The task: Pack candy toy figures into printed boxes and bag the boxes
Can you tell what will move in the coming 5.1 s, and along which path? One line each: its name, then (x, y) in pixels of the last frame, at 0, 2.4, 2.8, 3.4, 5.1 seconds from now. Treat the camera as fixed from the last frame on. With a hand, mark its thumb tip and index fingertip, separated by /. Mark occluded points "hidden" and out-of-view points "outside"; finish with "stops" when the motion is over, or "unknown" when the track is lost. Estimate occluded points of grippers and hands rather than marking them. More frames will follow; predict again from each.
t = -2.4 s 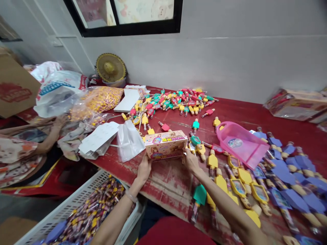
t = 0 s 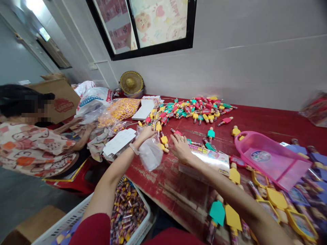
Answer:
printed box filled with candy toys: (204, 163) hidden (202, 173) (193, 169) (194, 158)
clear plastic bag: (151, 151) hidden (205, 169) (192, 180) (192, 169)
stack of clear plastic bags: (151, 154) (151, 154) (151, 154) (151, 154) (158, 159)

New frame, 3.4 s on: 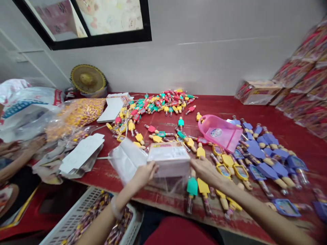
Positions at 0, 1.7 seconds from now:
printed box filled with candy toys: (169, 159) (169, 149)
clear plastic bag: (169, 169) (168, 159)
left hand: (157, 167)/(157, 169) (137, 175)/(138, 166)

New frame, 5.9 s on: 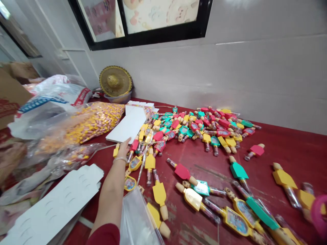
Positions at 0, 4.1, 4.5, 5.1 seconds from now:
printed folding box: (130, 122) (129, 132) outside hidden

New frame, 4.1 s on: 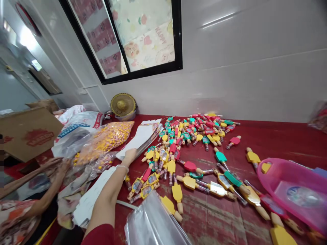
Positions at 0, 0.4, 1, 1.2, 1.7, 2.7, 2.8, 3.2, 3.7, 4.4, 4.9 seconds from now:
printed folding box: (140, 139) (226, 221) outside (297, 206) (243, 174) (257, 228) (266, 228) (270, 230) outside (258, 232) (244, 237)
left hand: (141, 156)/(138, 152) outside (221, 177)/(203, 154) (201, 163)/(186, 158) (237, 209)/(238, 207) unknown

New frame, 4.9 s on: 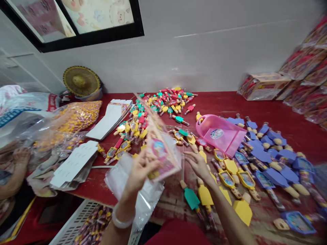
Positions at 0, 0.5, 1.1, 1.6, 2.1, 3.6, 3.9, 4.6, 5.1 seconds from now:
stack of clear plastic bags: (130, 185) (130, 185) (105, 193) (110, 193) (119, 181) (103, 181) (107, 180) (107, 173) (107, 173)
printed folding box: (162, 150) (180, 137) (178, 140) (178, 141) (178, 142) hidden (178, 144) (178, 138) (174, 137)
white and brown cardboard insert: (75, 163) (75, 163) (75, 163) (75, 163) (75, 163) (75, 163) (75, 163) (70, 161) (116, 158)
left hand: (160, 161)/(160, 151) (182, 161)/(182, 153) (124, 189)/(123, 177) (105, 191)/(102, 196) (110, 168)/(109, 169) (130, 148)/(123, 140) (122, 180)/(119, 169) (91, 157)/(86, 159) (93, 160)/(98, 158)
right hand: (189, 156)/(188, 151) (185, 160)/(184, 157) (180, 170)/(180, 170) stops

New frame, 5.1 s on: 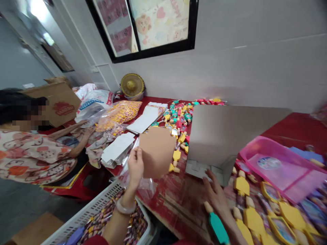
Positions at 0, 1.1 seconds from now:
white and brown cardboard insert: (156, 152) (207, 176)
left hand: (139, 149)/(141, 148) (202, 180)/(193, 165)
right hand: (204, 179)/(205, 171) (210, 183)/(209, 180)

